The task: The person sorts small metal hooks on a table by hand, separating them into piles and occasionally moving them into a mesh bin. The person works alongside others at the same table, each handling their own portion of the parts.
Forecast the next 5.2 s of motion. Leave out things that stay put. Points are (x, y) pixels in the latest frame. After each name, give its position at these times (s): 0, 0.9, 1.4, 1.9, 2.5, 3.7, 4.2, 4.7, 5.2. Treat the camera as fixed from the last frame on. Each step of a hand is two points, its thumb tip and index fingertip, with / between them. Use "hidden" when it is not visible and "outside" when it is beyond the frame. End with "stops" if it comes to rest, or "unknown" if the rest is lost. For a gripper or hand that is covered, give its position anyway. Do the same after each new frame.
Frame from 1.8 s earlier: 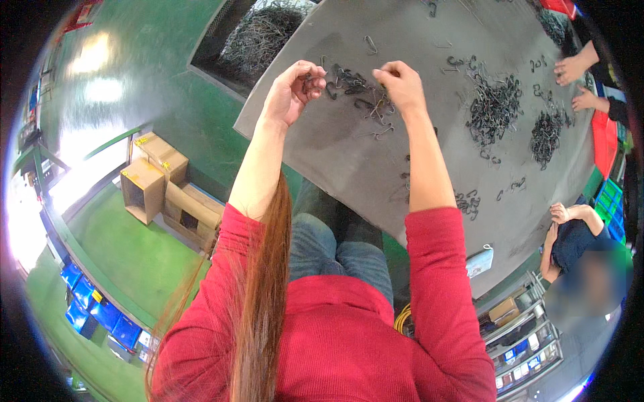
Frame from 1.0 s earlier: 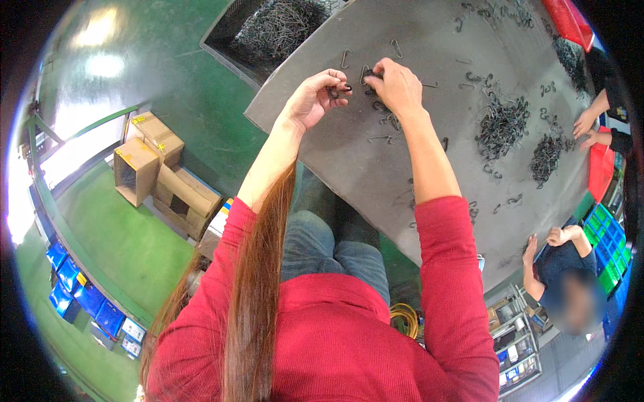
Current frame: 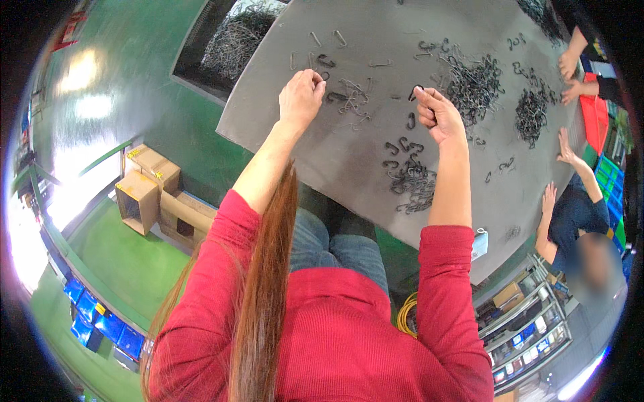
large pile of mixed hooks and wires: (473, 86) (473, 86) (473, 86) (473, 86) (473, 86) (473, 86) (473, 86) (469, 83) (438, 73)
black metal hook: (416, 91) (419, 100) (412, 124) hidden hidden hidden hidden hidden hidden
bunch of thin wire pins: (354, 99) (354, 99) (354, 99) (354, 99) (354, 99) (379, 63) hidden hidden hidden
left hand: (324, 83)/(318, 82) (386, 118)/(390, 107) (400, 87)/(403, 79) (345, 108)/(344, 92) (362, 125)/(357, 118) (409, 69)/(421, 52) (298, 49)/(298, 26) (249, 44)/(235, 26) (365, 88)/(370, 63)
right hand: (416, 88)/(422, 92) (423, 95)/(426, 100) (409, 129)/(414, 123) (387, 68)/(390, 64) (402, 133)/(409, 130) (418, 181)/(421, 178) (416, 177)/(419, 174) (454, 85)/(488, 82) (459, 66)/(470, 57)

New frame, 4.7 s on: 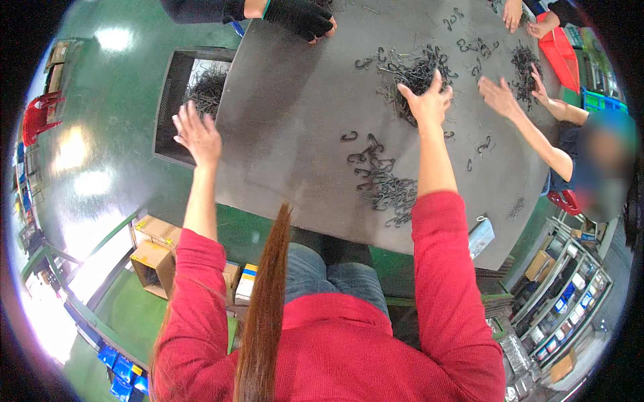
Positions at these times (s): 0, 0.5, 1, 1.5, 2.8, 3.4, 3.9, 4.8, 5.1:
large pile of mixed hooks and wires: (418, 80) (383, 84) (405, 66) stops
pile of black hooks: (390, 186) (390, 186) (409, 194) (423, 202) (463, 201) (452, 202) stops
left hand: (209, 115)/(191, 102) (317, 125)/(314, 100) (389, 176)/(394, 148) (448, 173)/(464, 160) (385, 154)/(404, 140) (296, 121)/(299, 97) (313, 157)/(321, 133) (334, 152)/(344, 132) (361, 119)/(368, 105)
right hand: (403, 89)/(435, 72) (397, 71)/(406, 57) (465, 151)/(476, 145) (409, 216)/(426, 212) (431, 172)/(443, 158) (392, 137)/(408, 121) (370, 141)/(384, 122) (392, 140)/(404, 126) (397, 137)/(403, 132)

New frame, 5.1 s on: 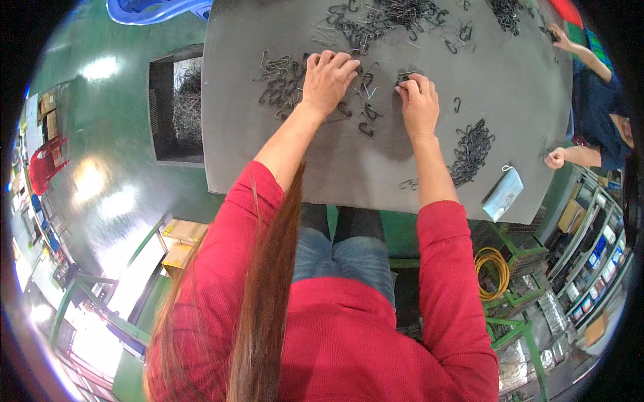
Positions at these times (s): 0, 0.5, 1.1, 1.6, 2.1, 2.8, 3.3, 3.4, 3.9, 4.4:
handful of black hooks: (404, 79) (405, 92) (356, 77) (394, 90) (385, 93) hidden hidden hidden hidden hidden
left hand: (354, 76)/(357, 60) (306, 79)/(318, 85) (346, 111)/(334, 99) (324, 105)/(312, 100) (341, 111)/(334, 109) (346, 102)/(335, 91) (346, 113)/(340, 111) (373, 133)/(367, 130) (291, 87)/(284, 82) (260, 81)/(260, 79)
right hand: (399, 89)/(405, 83) (402, 77)/(398, 75) (357, 76)/(367, 71) (384, 80)/(381, 84) (381, 97)/(386, 94) (396, 110)/(400, 111) (378, 137)/(385, 132) (398, 140)/(406, 134) (333, 112)/(336, 88) (309, 59)/(322, 56)

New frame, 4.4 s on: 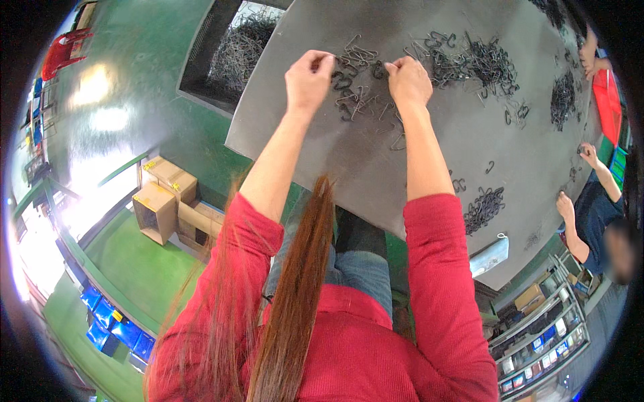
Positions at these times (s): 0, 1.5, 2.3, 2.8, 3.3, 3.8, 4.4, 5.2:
large pile of mixed hooks and wires: (478, 64) (478, 64) (478, 64) (478, 64) (478, 64) (478, 64) (478, 64) (453, 59)
bunch of thin wire pins: (357, 55) (357, 55) (357, 55) (357, 55) (357, 55) (323, 41) hidden hidden
left hand: (336, 60)/(335, 58) (334, 68)/(332, 78) (338, 84)/(334, 79) (305, 103)/(308, 104) (433, 192)/(441, 175) (359, 60)/(362, 36) (307, 99)/(314, 72) unknown
right hand: (386, 64)/(398, 67) (375, 83)/(375, 85) (405, 91)/(403, 90) (346, 111)/(354, 109) (443, 192)/(450, 186) (444, 201)/(449, 193) (434, 88)/(450, 73) (432, 62)/(456, 48)

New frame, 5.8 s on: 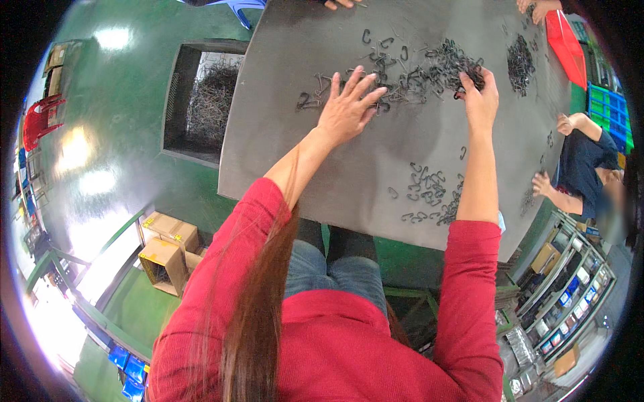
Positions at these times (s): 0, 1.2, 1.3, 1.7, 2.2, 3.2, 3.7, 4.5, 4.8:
large pile of mixed hooks and wires: (448, 68) (432, 61) stops
small cluster of black hooks: (367, 90) (323, 99) (323, 99) (328, 104) (320, 100) (320, 100) (321, 106) (324, 112) (324, 112)
left hand: (370, 110)/(381, 89) (313, 146)/(322, 133) (304, 146)/(311, 139) (312, 108)/(318, 94) (301, 99)/(303, 85) (323, 165)/(329, 142) (316, 107)/(313, 96) (293, 105)/(285, 96) (286, 112)/(283, 105)
right hand: (465, 71)/(473, 68) (399, 93)/(400, 73) (362, 117)/(359, 96) (363, 107)/(356, 95) (353, 115)/(351, 106) (350, 123)/(348, 108) (348, 101)/(355, 97) (340, 89)/(342, 83) (343, 101)/(339, 88)

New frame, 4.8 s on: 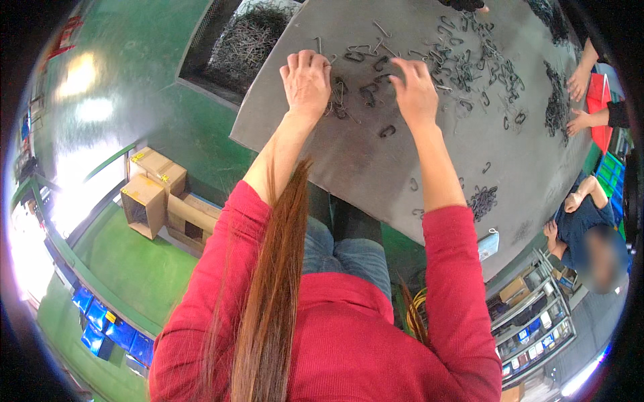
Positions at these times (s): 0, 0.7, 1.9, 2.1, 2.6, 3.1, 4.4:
small cluster of black hooks: (373, 82) (375, 97) (371, 113) (377, 115) stops
tangle of wire pins and hooks: (338, 98) (338, 98) (338, 98) (297, 99) (289, 96) (285, 91) (303, 87)
left hand: (332, 69)/(331, 61) (355, 138)/(374, 122) (352, 134)/(358, 111) (300, 94)/(292, 82) (287, 79)/(278, 78) (289, 82)/(281, 80) (403, 154)/(399, 146)
right hand: (395, 78)/(396, 64) (380, 79)/(377, 58) (376, 110)/(377, 86) (399, 129)/(408, 105) (310, 100)/(314, 91) (304, 99)/(310, 93) (429, 150)/(432, 145)

